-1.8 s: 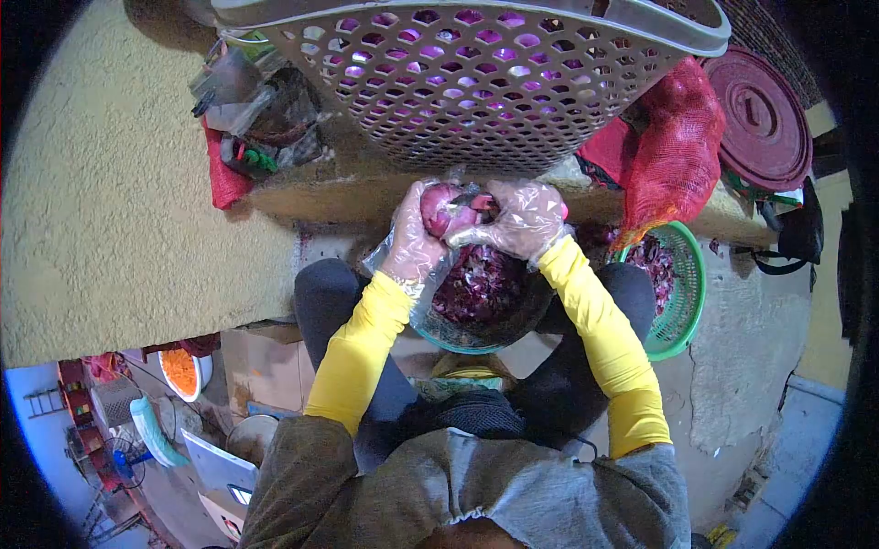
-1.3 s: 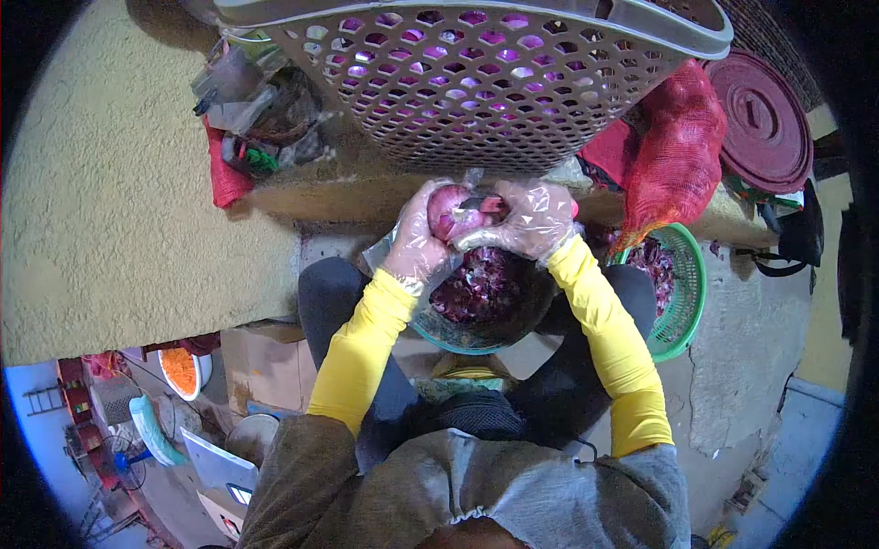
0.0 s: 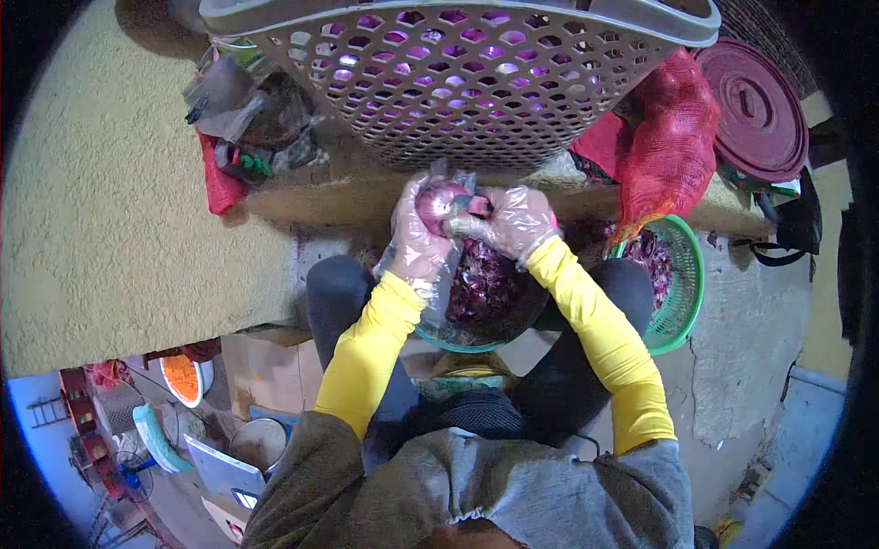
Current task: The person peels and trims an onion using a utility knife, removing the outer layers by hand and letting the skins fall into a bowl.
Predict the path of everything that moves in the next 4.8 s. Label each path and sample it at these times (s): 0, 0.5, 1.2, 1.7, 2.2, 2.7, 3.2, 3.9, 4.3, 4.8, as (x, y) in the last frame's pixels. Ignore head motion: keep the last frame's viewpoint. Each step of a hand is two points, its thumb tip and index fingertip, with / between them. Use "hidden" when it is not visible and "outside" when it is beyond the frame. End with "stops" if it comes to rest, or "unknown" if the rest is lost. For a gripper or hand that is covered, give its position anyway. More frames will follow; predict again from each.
red onion: (439, 207) (441, 201) (424, 194) (435, 199) (441, 190) (433, 188) (442, 195) (436, 190) stops
pink utility knife: (483, 206) (484, 204) (505, 213) (485, 198) (482, 200) (475, 234) (483, 197) (487, 202) (483, 199) (478, 231)
left hand: (419, 175)/(441, 173) (415, 176)/(449, 173) (391, 171)/(419, 166) (404, 173)/(437, 175) (411, 169)/(435, 167) (405, 161)/(435, 164) (414, 167)/(446, 174) (409, 166)/(447, 171) stops
right hand: (450, 229)/(484, 214) (455, 205)/(473, 210) (472, 231)/(496, 222) (455, 225)/(485, 203) (457, 203)/(464, 210) (456, 251)/(472, 245) (451, 228)/(480, 199) (453, 226)/(481, 206) (451, 216)/(479, 202) (454, 254)/(473, 235)

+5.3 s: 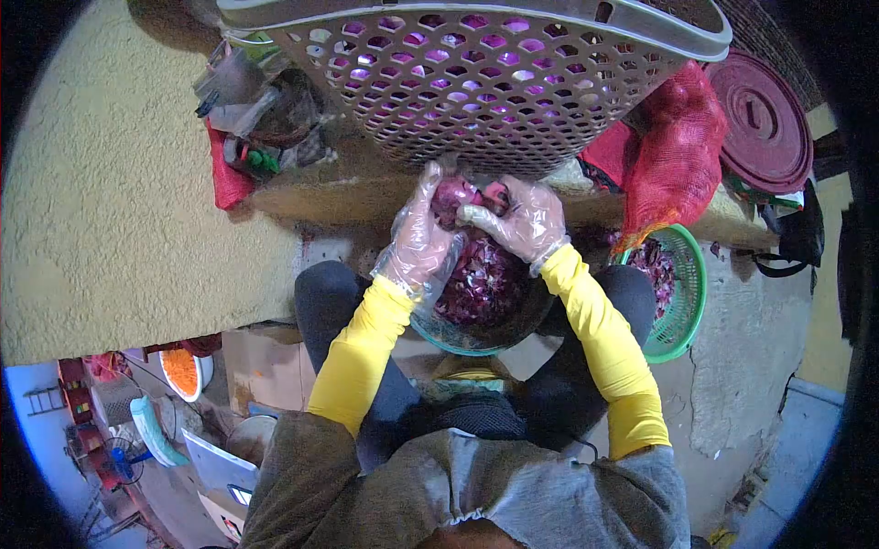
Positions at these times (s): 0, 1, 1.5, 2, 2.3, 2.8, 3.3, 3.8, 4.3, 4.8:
red onion: (455, 199) (455, 195) (460, 198) (457, 196) (460, 203) (448, 204) (435, 180) (437, 180) (436, 185) (441, 190)
pink utility knife: (497, 194) (497, 200) (497, 203) (502, 203) (491, 202) (501, 189) (489, 207) (476, 193) (467, 203) (466, 195)
left hand: (431, 168)/(454, 169) (419, 167)/(458, 169) (435, 174)/(460, 186) (433, 173)/(454, 177) (436, 178)/(461, 185) (437, 175)/(458, 171) (432, 180)/(423, 156) (439, 183)/(420, 158) (438, 193)/(416, 158) (419, 175)/(440, 165)
right hand: (464, 214)/(493, 201) (470, 225)/(495, 199) (471, 226)/(501, 205) (473, 233)/(506, 209) (462, 238)/(495, 202) (472, 209)/(498, 195) (499, 212)/(487, 183) (480, 212)/(473, 175) (496, 217)/(460, 188) (470, 209)/(464, 176)

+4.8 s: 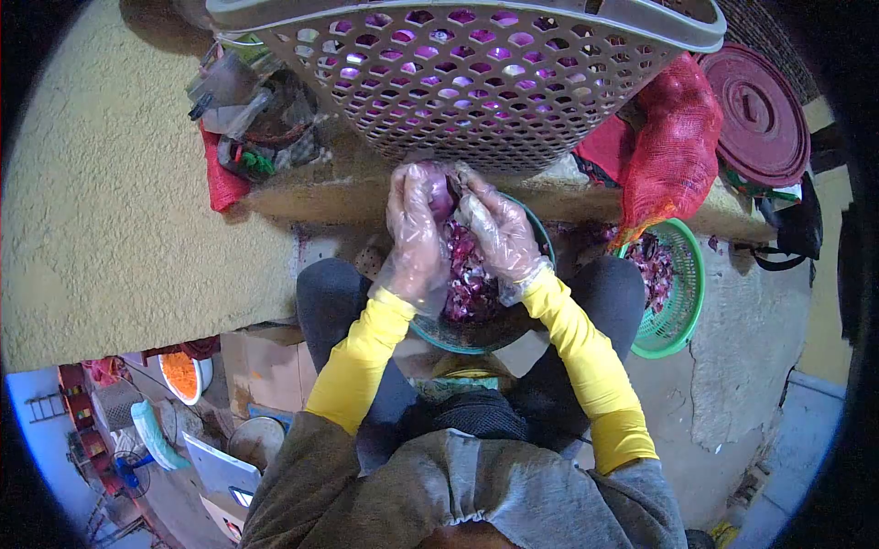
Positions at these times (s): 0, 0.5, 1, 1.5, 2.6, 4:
red onion: (434, 188) (436, 183) (440, 200) (440, 189) (438, 216) (428, 192)
pink utility knife: (459, 192) (466, 182) (464, 188) (472, 183) (466, 210) (471, 203)
left hand: (411, 173)/(433, 163) (435, 175)/(434, 158) (424, 165)/(456, 173) (436, 177)/(452, 174) (423, 173)/(462, 187) (458, 205)/(417, 163)
right hand: (464, 207)/(457, 174) (470, 196)/(463, 164) (469, 207)/(461, 175) (478, 196)/(468, 170) (476, 219)/(464, 189) (475, 218)/(463, 212)

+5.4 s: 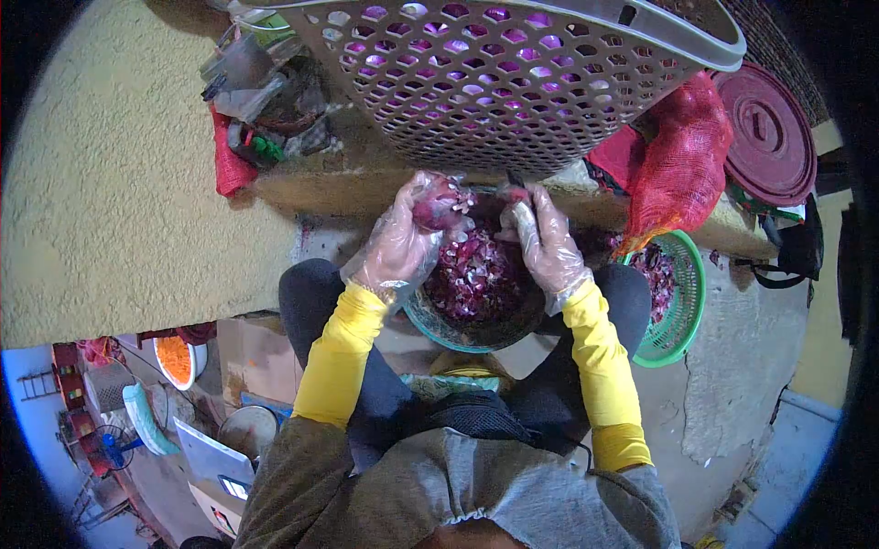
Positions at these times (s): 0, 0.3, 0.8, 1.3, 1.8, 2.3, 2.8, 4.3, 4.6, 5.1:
red onion: (438, 205) (453, 201) (460, 210) (435, 188) (441, 192) (453, 192) (452, 193) (433, 193) (427, 201) (447, 208)
pink utility knife: (518, 195) (502, 192) (509, 198) (498, 233) (494, 204) (492, 192) (493, 193) (519, 234) (491, 234) (489, 205)
left hand: (416, 177)/(445, 177) (426, 166)/(455, 175) (441, 172)/(471, 179) (425, 170)/(437, 166) (415, 160)/(452, 160) (432, 168)/(458, 164) (486, 226)/(454, 158) (432, 183)/(427, 170) (450, 210)/(430, 163) (456, 210)/(447, 173)
right hand: (509, 211)/(511, 193) (467, 233)/(502, 198) (477, 217)/(506, 202) (475, 254)/(501, 241) (460, 240)/(486, 208) (451, 219)/(482, 194) (454, 217)/(484, 194) (470, 271)/(503, 256) (470, 271)/(500, 240) (463, 233)/(495, 209)

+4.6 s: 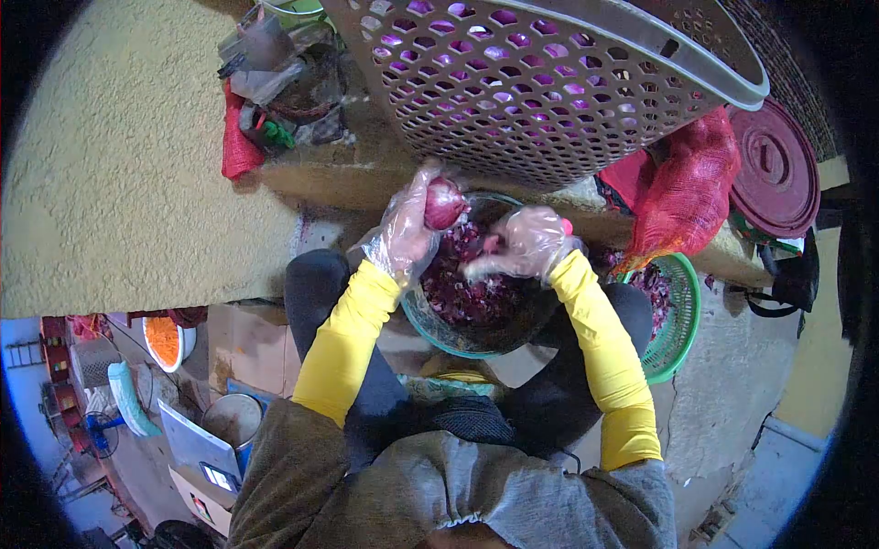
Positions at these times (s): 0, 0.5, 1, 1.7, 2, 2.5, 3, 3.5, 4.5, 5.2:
red onion: (442, 203) (458, 212) (458, 211) (449, 200) (461, 211) (463, 213) (462, 221) (463, 224) (456, 208) (471, 196)
pink utility knife: (500, 242) (503, 213) (503, 223) (502, 229) (507, 212) (506, 212) (505, 224) (504, 240) (502, 223) (512, 206)
left hand: (464, 214)/(448, 165) (467, 215)/(461, 177) (445, 172)/(472, 180) (430, 168)/(459, 171) (454, 179)/(473, 180) (450, 179)/(471, 180) (453, 181)/(473, 184) (455, 189)/(476, 191) (433, 169)/(464, 173) (445, 162)/(479, 157)
right hand: (477, 277)/(508, 248) (474, 238)/(508, 217) (476, 240)/(506, 231) (471, 265)/(500, 237) (474, 247)/(507, 213) (473, 246)/(504, 211) (475, 240)/(504, 231) (475, 261)/(507, 248) (466, 257)/(491, 231) (476, 226)/(503, 215)

